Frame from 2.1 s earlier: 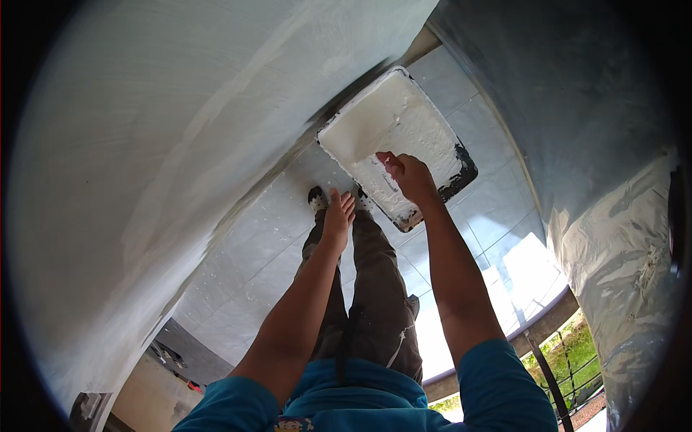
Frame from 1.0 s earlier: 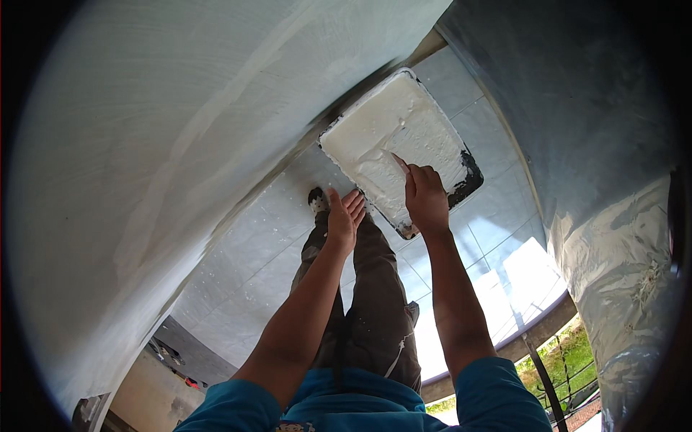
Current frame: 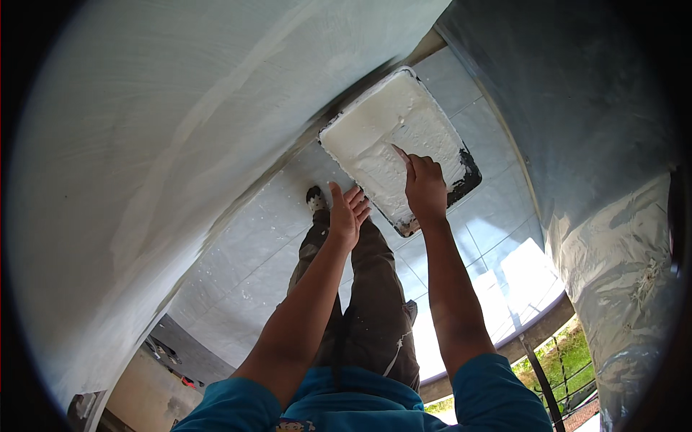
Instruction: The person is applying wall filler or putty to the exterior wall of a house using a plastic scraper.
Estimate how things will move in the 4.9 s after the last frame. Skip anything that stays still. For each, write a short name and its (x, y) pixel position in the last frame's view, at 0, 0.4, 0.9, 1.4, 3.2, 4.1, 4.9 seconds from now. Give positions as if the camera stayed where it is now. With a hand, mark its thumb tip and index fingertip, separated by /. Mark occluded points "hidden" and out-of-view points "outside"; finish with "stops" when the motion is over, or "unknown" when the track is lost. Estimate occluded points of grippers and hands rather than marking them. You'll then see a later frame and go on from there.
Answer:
red plastic putty scraper: (400, 154) (372, 173) (382, 149) (409, 129) (390, 175) stops
right hand: (409, 165)/(410, 160) (392, 187)/(381, 177) (403, 157)/(392, 150) (422, 144)/(415, 132) (401, 182)/(400, 179) (405, 178)/(405, 173) (402, 181)/(401, 177)

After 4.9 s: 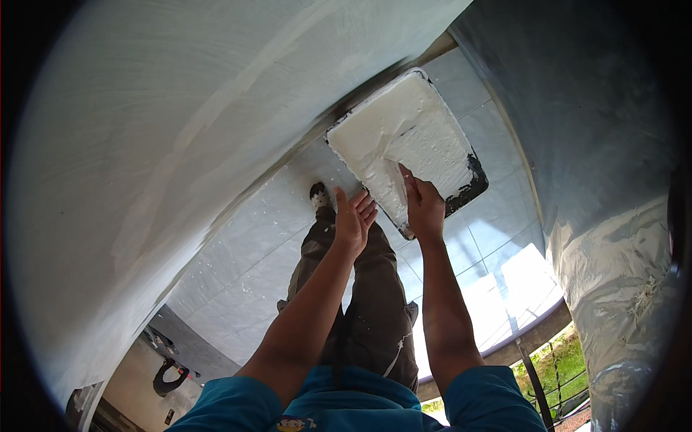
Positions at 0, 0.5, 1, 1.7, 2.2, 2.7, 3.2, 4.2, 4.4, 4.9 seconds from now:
red plastic putty scraper: (402, 174) (385, 190) (397, 186) (391, 179) (417, 175) (439, 180) hidden hidden hidden hidden
right hand: (409, 183)/(408, 179) (393, 204)/(389, 192) (405, 196)/(405, 189) (397, 188)/(398, 184) (432, 182)/(428, 178) (451, 193)/(451, 179) unknown

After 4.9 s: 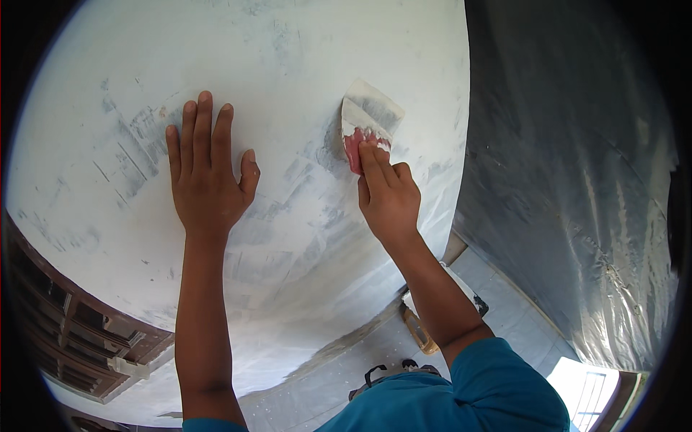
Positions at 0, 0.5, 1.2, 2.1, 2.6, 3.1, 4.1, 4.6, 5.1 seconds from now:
red plastic putty scraper: (362, 134) (371, 127) (335, 203) (361, 120) (413, 99) (369, 175) (332, 199) (379, 146) (428, 110)
left hand: (239, 146)/(226, 107) (236, 148)/(222, 110) (233, 149)/(219, 108) (232, 149)/(221, 108) (229, 149)/(218, 108) stops
right hand: (369, 174)/(364, 146) (372, 166)/(369, 137) (352, 230)/(336, 213) (363, 158)/(357, 130) (420, 143)/(423, 112) (389, 205)/(378, 182) (352, 228)/(336, 207) (392, 182)/(384, 154) (440, 144)/(440, 121)

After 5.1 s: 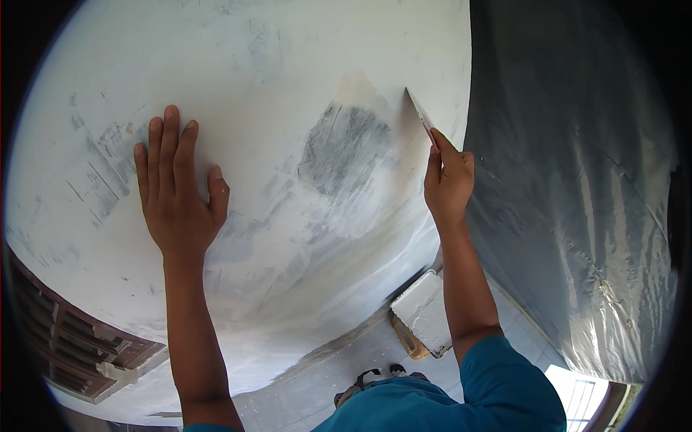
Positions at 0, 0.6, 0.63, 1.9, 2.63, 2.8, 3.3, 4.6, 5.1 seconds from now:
red plastic putty scraper: (423, 119) (396, 98) (388, 109) (300, 272) (343, 318) (379, 328) (436, 341) (427, 338) (441, 323)
left hand: (202, 166)/(193, 122) (201, 165)/(193, 123) (202, 165)/(193, 123) (201, 164)/(190, 123) (199, 168)/(192, 125) (207, 163)/(201, 123) (331, 322)/(330, 303) unknown
right hand: (434, 155)/(435, 132) (408, 139)/(405, 109) (399, 157)/(394, 127) (324, 291)/(314, 271) (355, 332)/(346, 319) (386, 340)/(386, 333) (442, 338)/(443, 343) (432, 337)/(432, 334) (445, 326)/(444, 322)

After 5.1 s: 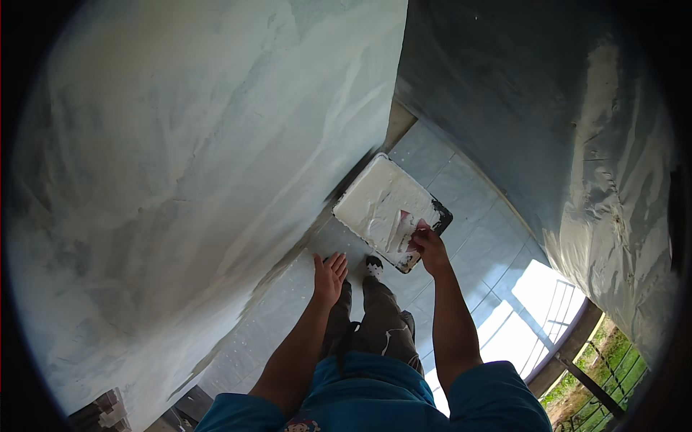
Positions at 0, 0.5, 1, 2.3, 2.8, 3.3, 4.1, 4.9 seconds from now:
red plastic putty scraper: (410, 232) (431, 212) (32, 270) hidden hidden hidden hidden hidden
left hand: (311, 254)/(338, 252) (274, 261)/(304, 247) unknown
right hand: (416, 237)/(413, 230) (437, 223)/(434, 211) (49, 306)/(23, 254) unknown

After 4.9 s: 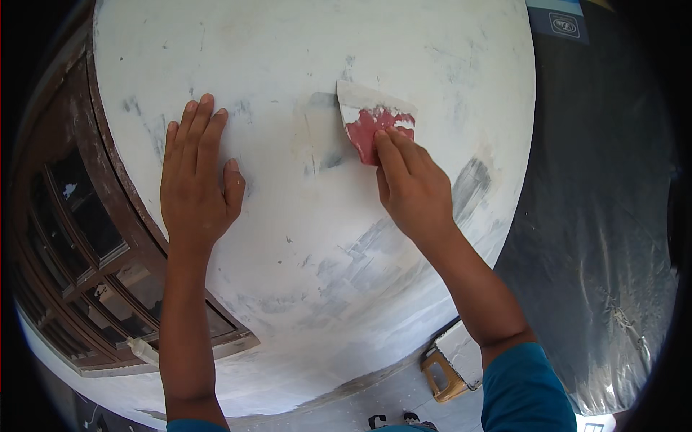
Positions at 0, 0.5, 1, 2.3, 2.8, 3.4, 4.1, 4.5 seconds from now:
red plastic putty scraper: (374, 121) (385, 77) (368, 176) (338, 208) (347, 170) (342, 148) (355, 215) (353, 218)
right hand: (389, 159)/(383, 133) (412, 118)/(404, 84) (393, 199)/(387, 175) (355, 239)/(343, 215) (357, 209)/(347, 176) (364, 177)/(355, 148) (386, 238)/(376, 211) (373, 250)/(362, 225)

